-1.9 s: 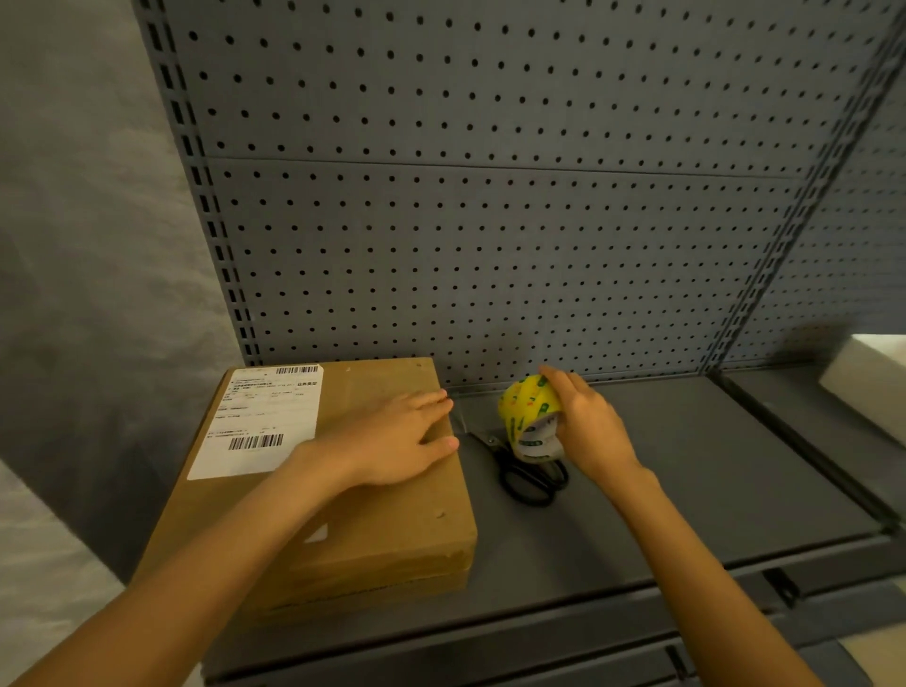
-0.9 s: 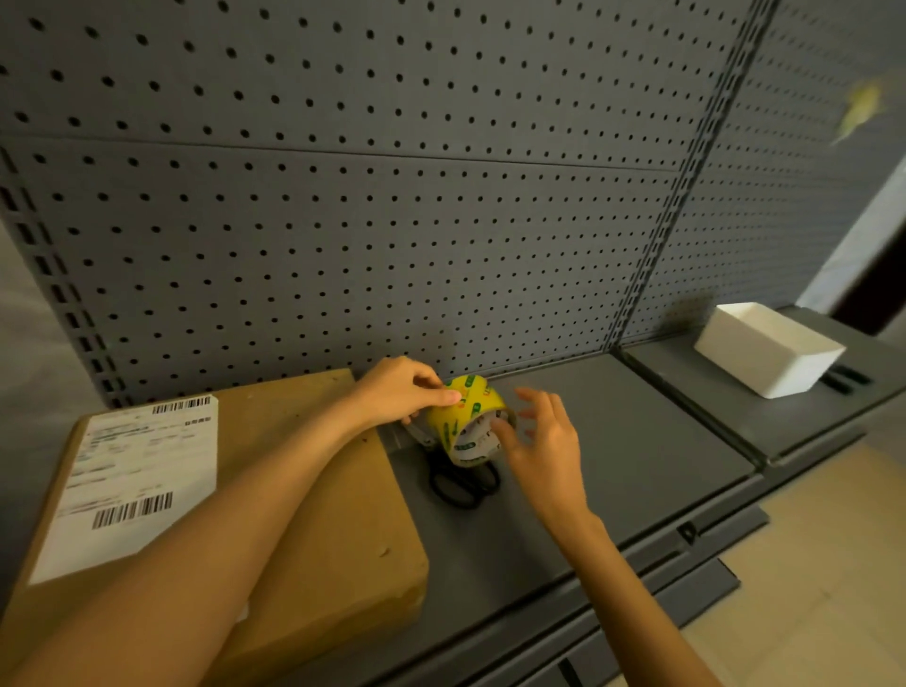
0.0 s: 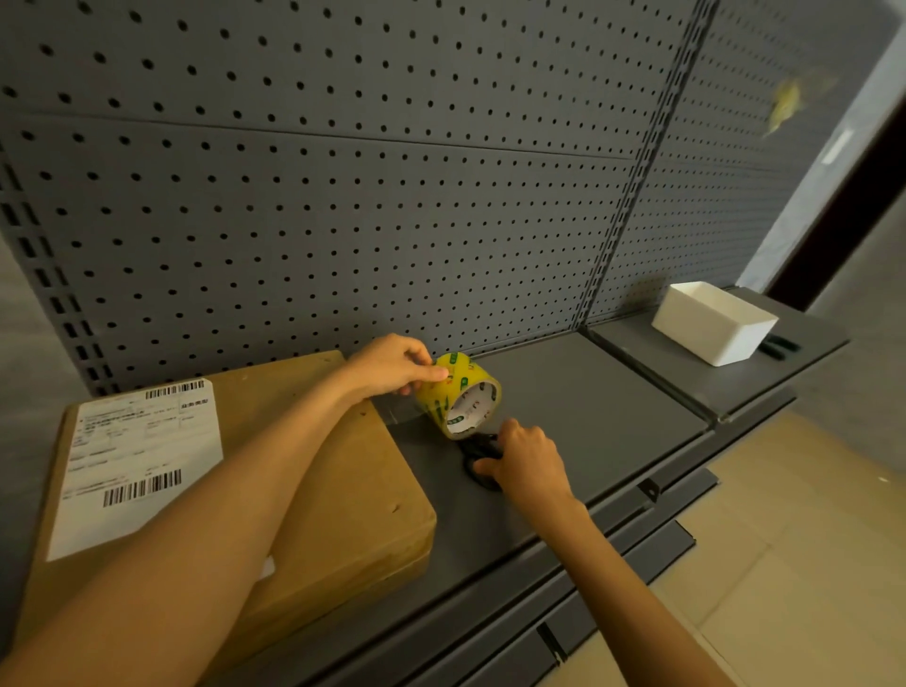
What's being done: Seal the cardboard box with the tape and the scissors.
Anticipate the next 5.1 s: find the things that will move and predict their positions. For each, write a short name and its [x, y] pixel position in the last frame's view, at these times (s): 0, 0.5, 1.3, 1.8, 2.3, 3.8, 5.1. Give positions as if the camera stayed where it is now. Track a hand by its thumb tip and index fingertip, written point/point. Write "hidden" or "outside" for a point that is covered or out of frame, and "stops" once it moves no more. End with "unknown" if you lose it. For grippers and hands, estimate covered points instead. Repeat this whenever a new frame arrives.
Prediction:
yellow packing tape roll: [459, 395] [461, 396] [465, 397] [465, 394] [464, 397] [448, 372] [448, 374]
black-handled scissors: [478, 456] [489, 477] [492, 477] [466, 459] [463, 455] [470, 446] [486, 439]
left hand: [450, 373]/[435, 378] [450, 376]/[437, 376] [450, 377]/[442, 377] [450, 377]/[445, 374] [451, 377]/[445, 372] [437, 372]/[444, 368] [375, 338]/[365, 333]
right hand: [480, 459]/[504, 439] [496, 478]/[522, 484] [476, 468]/[481, 516] [456, 442]/[449, 486] [440, 449]/[458, 490] [452, 467]/[511, 471] [396, 392]/[394, 397]

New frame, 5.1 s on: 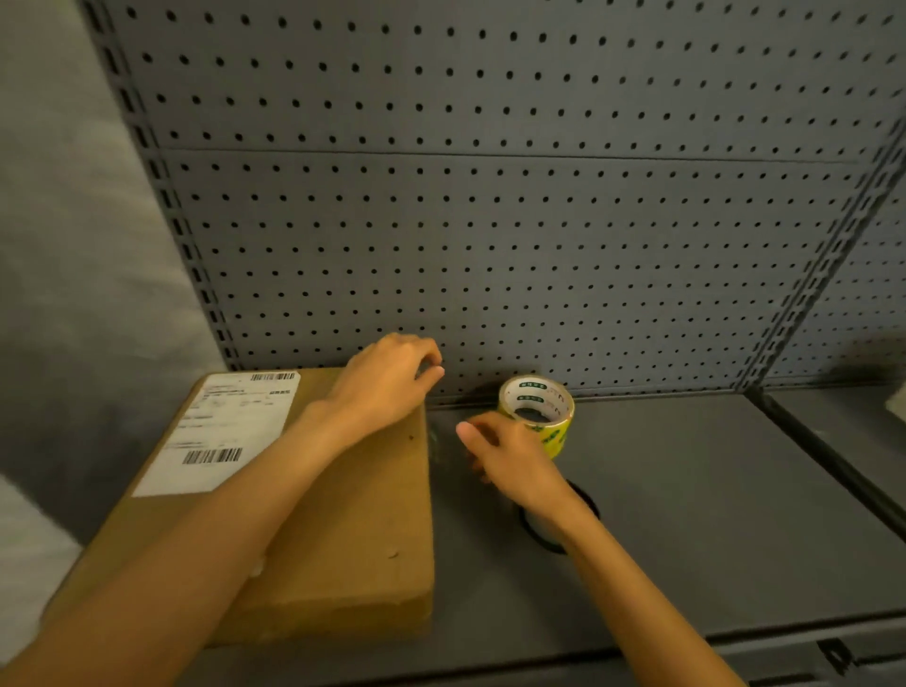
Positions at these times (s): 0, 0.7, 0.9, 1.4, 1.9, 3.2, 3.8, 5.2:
left hand: [443, 362]/[439, 355] [368, 406]/[368, 383] [366, 403]/[367, 385] [355, 401]/[367, 387] [336, 410]/[364, 379] [341, 406]/[371, 379] [356, 479]/[380, 428] [355, 447]/[371, 401]
right hand: [456, 423]/[459, 427] [425, 428]/[427, 457] [418, 432]/[416, 460] [417, 422]/[433, 387] [354, 494]/[369, 439] [394, 454]/[413, 440] [399, 453]/[429, 440] [387, 465]/[402, 437]

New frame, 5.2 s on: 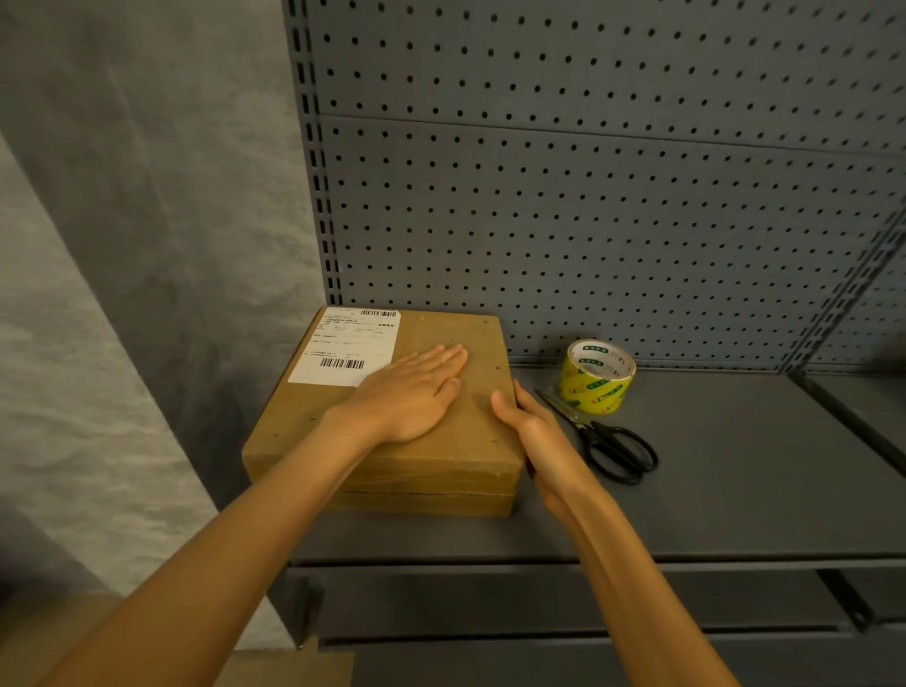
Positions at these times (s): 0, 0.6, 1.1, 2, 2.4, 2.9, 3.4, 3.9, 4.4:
yellow packing tape roll: [597, 375] [593, 376] [593, 347] [495, 356] [476, 358] [493, 363] [490, 360] [494, 360] [487, 373]
left hand: [460, 376]/[467, 343] [467, 369]/[470, 337] [467, 370]/[466, 337] [507, 398]/[488, 289] [491, 404]/[473, 293] [492, 414]/[500, 300] [501, 408]/[491, 295] [514, 407]/[482, 304] [499, 422]/[490, 327]
right hand: [485, 393]/[489, 378] [588, 362]/[592, 340] [601, 370]/[602, 342] [520, 359]/[532, 274] [497, 369]/[497, 329] [501, 378]/[494, 304] [499, 360]/[499, 321] [519, 347]/[519, 333] [488, 337]/[465, 318]

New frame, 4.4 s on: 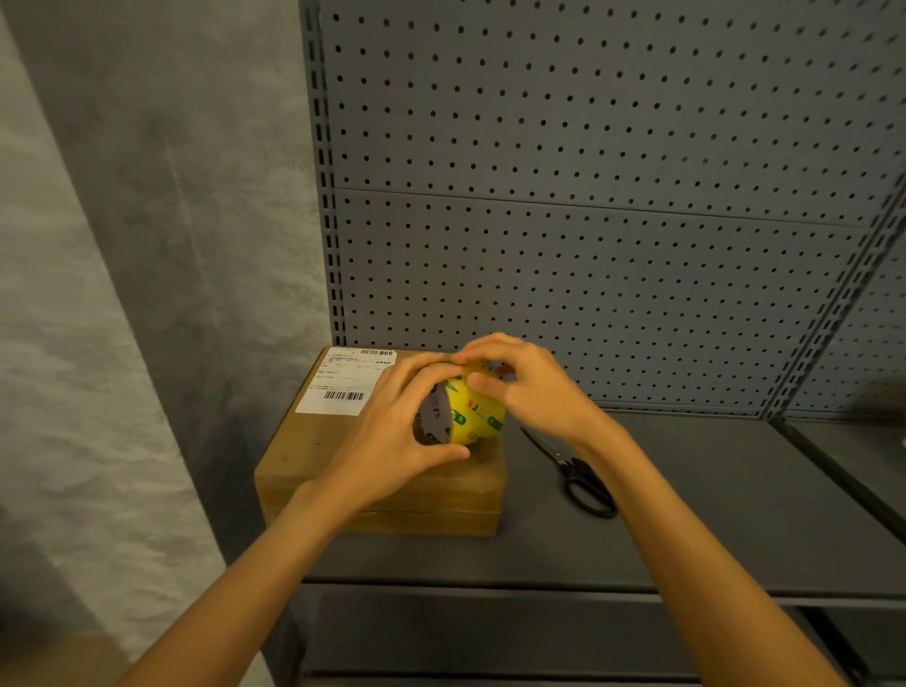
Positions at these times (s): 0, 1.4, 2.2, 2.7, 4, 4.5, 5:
yellow packing tape roll: [464, 405] [472, 399] [482, 374] [480, 444] [477, 556] [478, 561] [480, 565]
left hand: [474, 450]/[467, 365] [477, 439]/[458, 345] [474, 365]/[468, 398] [496, 459]/[491, 440] [483, 503]/[478, 546] [477, 496]/[487, 526] [477, 500]/[481, 537]
right hand: [467, 374]/[448, 357] [473, 350]/[475, 367] [505, 282]/[502, 295] [488, 366]/[492, 357] [458, 415]/[460, 411] [457, 422]/[456, 419] [452, 430]/[454, 424]

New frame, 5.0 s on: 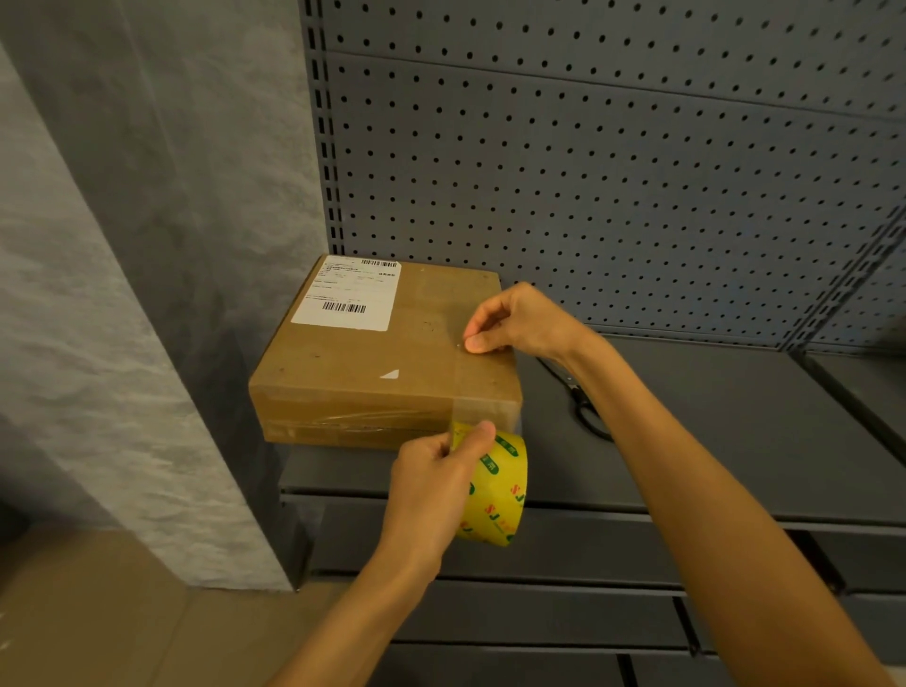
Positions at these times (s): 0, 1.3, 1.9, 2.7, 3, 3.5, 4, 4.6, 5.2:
yellow packing tape roll: [490, 483] [488, 486] [494, 509] [496, 543] [499, 552] [502, 546] [497, 553] [495, 556] [489, 563]
black-handled scissors: [580, 401] [580, 401] [580, 401] [580, 401] [580, 401] [594, 402] [602, 405] [634, 470] [657, 501]
left hand: [489, 419]/[491, 457] [496, 446]/[519, 462] [499, 446]/[523, 476] [514, 469]/[522, 499] [517, 477]/[529, 507] [520, 478]/[528, 504] [522, 494]/[500, 505] [516, 504]/[475, 475] [512, 508]/[475, 482]
right hand: [462, 348]/[465, 341] [421, 354]/[433, 312] [421, 354]/[432, 313] [419, 350]/[431, 311] [486, 329]/[496, 308] [596, 411]/[613, 407] [595, 401]/[607, 412] [620, 483]/[616, 476] [657, 522]/[643, 509]

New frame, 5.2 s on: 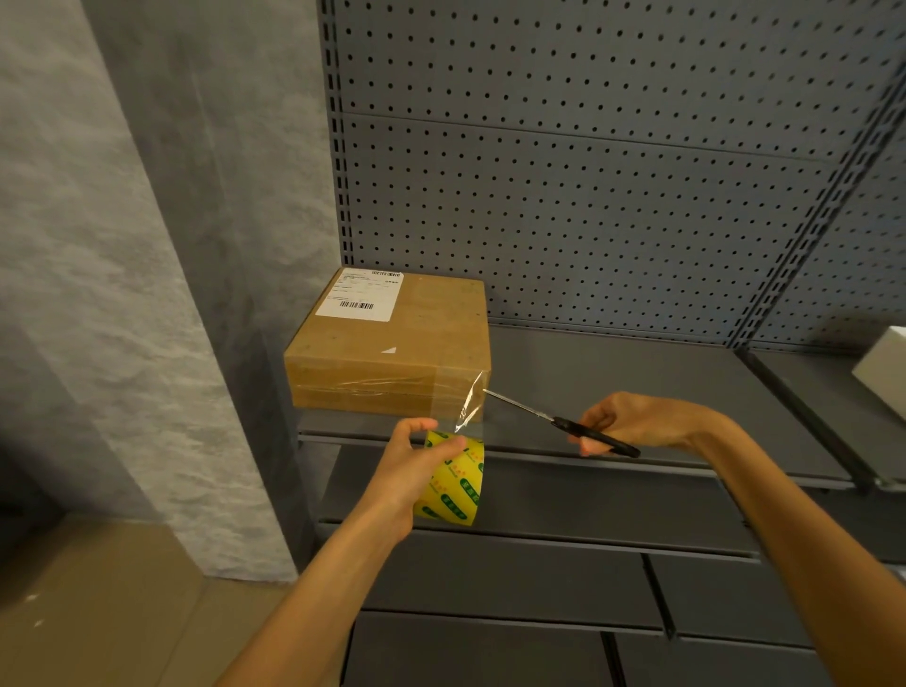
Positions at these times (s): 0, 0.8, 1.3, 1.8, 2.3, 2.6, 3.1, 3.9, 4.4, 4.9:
yellow packing tape roll: [450, 479] [446, 481] [440, 484] [439, 485] [436, 487] [434, 485] [435, 482] [427, 479] [422, 477] [417, 484]
black-handled scissors: [566, 425] [561, 430] [557, 427] [532, 427] [514, 420] [516, 419] [514, 419] [519, 423] [525, 427] [538, 446]
left hand: [467, 436]/[443, 423] [463, 440]/[441, 427] [458, 444]/[437, 428] [458, 445]/[436, 429] [456, 448]/[435, 430] [453, 446]/[435, 428] [455, 438]/[435, 425] [451, 431]/[436, 425] [448, 431]/[444, 433] [444, 441]/[438, 444]
right hand: [573, 448]/[575, 450] [572, 446]/[573, 446] [573, 446]/[565, 447] [539, 448]/[549, 448] [524, 430]/[533, 440] [528, 432]/[538, 436] [524, 433]/[535, 439] [524, 440]/[535, 444] [524, 444]/[538, 445] [529, 456]/[547, 459]

